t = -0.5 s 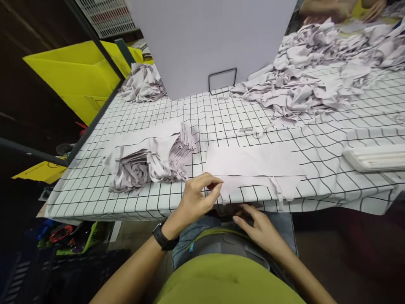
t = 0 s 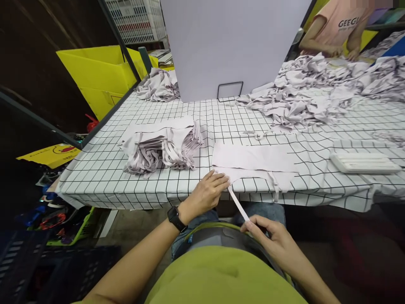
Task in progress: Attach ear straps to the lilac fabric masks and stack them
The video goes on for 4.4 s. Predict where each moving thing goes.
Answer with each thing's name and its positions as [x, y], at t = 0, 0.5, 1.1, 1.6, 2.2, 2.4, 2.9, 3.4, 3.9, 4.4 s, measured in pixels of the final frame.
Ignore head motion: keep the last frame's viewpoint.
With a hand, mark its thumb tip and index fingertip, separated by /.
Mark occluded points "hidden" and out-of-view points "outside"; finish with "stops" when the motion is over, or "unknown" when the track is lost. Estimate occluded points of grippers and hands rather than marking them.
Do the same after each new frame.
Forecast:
small orange-handled tool: hidden hidden [262, 208] [256, 204] [252, 200] [250, 201] [250, 191] [250, 180] [249, 171] [248, 170]
left hand: [219, 189]/[231, 185] [216, 189]/[233, 184] [249, 196]/[252, 197] [244, 191]/[246, 192] [245, 188]/[244, 190] [243, 188]/[243, 191] [238, 187]/[238, 191] [235, 166]/[237, 169] [239, 163]/[238, 168] [239, 163]/[237, 169]
right hand: [244, 222]/[243, 235] [293, 246]/[284, 248] [257, 193]/[246, 189] [250, 189]/[241, 188] [246, 184]/[237, 187] [243, 186]/[236, 190] [244, 191]/[240, 198] [247, 165]/[246, 177] [243, 158]/[245, 166] [241, 156]/[246, 166]

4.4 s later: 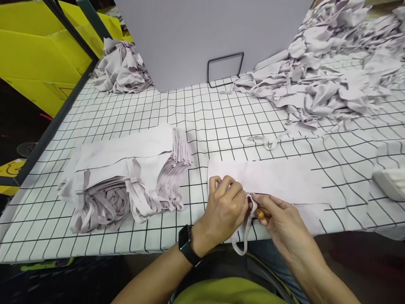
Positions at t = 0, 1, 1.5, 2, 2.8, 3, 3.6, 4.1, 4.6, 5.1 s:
lilac fabric piece with straps: [263, 189] [265, 188] [297, 202] [101, 221] [117, 159] stops
lilac fabric piece with straps: hidden hidden hidden hidden hidden [302, 99] [366, 77] [358, 138] [356, 174] [291, 148]
left hand: [246, 196]/[243, 203] [210, 173]/[220, 166] [208, 176]/[212, 175] outside [58, 149]/[60, 142] [110, 153]/[112, 138] [318, 111]/[312, 91] [399, 114]/[342, 82] [343, 142]/[331, 102] [242, 149]/[258, 147]
right hand: [250, 193]/[257, 205] [301, 162]/[306, 168] unknown

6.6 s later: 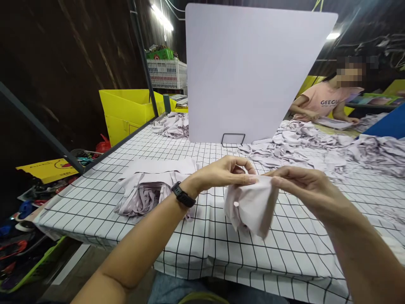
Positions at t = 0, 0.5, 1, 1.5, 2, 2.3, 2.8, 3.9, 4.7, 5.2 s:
lilac fabric piece with straps: [252, 205] [283, 194] [291, 187] [268, 198] [246, 223] [251, 223] [239, 222] [248, 217] [255, 234] [246, 236]
left hand: [264, 184]/[255, 183] [233, 172]/[222, 178] [230, 164]/[220, 169] [221, 180]/[222, 183] [216, 221]/[213, 229] [215, 210]/[213, 213] [213, 214]/[215, 218] [224, 184]/[232, 182] [239, 232]/[235, 236] [230, 239]/[230, 235]
right hand: [270, 180]/[270, 187] [342, 165]/[343, 182] [361, 167]/[360, 177] [313, 201]/[313, 205] [268, 230]/[274, 240] [288, 244]/[289, 249] [240, 215]/[234, 211] [244, 190]/[250, 197] [269, 220]/[269, 220] [257, 227]/[254, 231]

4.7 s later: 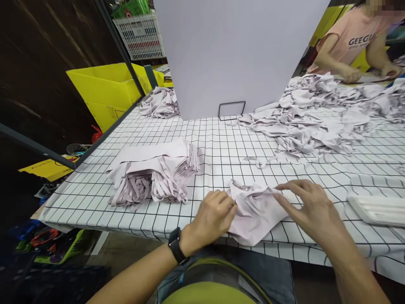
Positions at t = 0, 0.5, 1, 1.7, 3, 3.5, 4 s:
lilac fabric piece with straps: [255, 211] [245, 214] [260, 228] [238, 225] [256, 216] [253, 222] [295, 217]
left hand: [237, 211]/[233, 215] [229, 217]/[229, 213] [223, 227]/[213, 228] [229, 235]/[225, 237] [232, 211]/[228, 216] [225, 187]/[222, 193] [219, 174]/[210, 176]
right hand: [271, 196]/[271, 195] [257, 206]/[254, 208] [285, 215]/[286, 216] [251, 223]/[254, 232] unknown

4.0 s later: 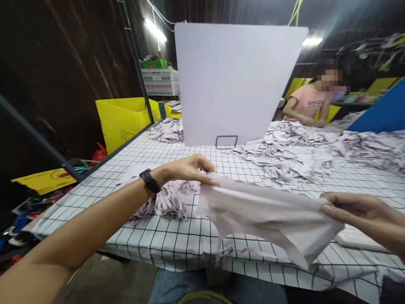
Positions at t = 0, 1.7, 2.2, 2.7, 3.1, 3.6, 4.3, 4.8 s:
lilac fabric piece with straps: [269, 215] [315, 159] [286, 246] [251, 224] [233, 217] [236, 216] [240, 218] [247, 221]
left hand: [219, 185]/[212, 188] [214, 119]/[225, 115] [206, 179]/[215, 177] [228, 201]/[235, 198] [290, 256]/[291, 237] [288, 254]/[290, 235] [295, 249]/[300, 237] [289, 281]/[292, 277]

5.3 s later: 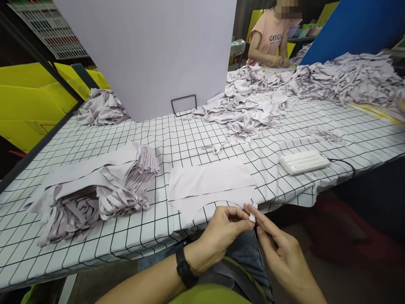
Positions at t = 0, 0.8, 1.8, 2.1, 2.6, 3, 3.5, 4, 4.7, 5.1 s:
lilac fabric piece with straps: [212, 188] [212, 187] [208, 182] [208, 181] [208, 181] [209, 180] [213, 185] [213, 189] [208, 197] [204, 194]
small orange-handled tool: hidden hidden [237, 204] [238, 200] [239, 202] hidden hidden hidden hidden [229, 260]
left hand: [256, 227]/[251, 225] [244, 223]/[243, 222] [225, 189]/[225, 194] [228, 189]/[227, 195] [229, 190]/[228, 198] [228, 189]/[229, 197] [182, 191]/[187, 185] [200, 216]/[199, 205] [199, 214]/[199, 204] [210, 248]/[214, 254]
right hand: [257, 229]/[245, 206] [248, 225]/[241, 221] [230, 185]/[234, 195] [230, 183]/[234, 192] [228, 185]/[235, 195] [226, 187]/[237, 198] [230, 236]/[229, 235] [198, 250]/[203, 262] outside [218, 242]/[214, 230]

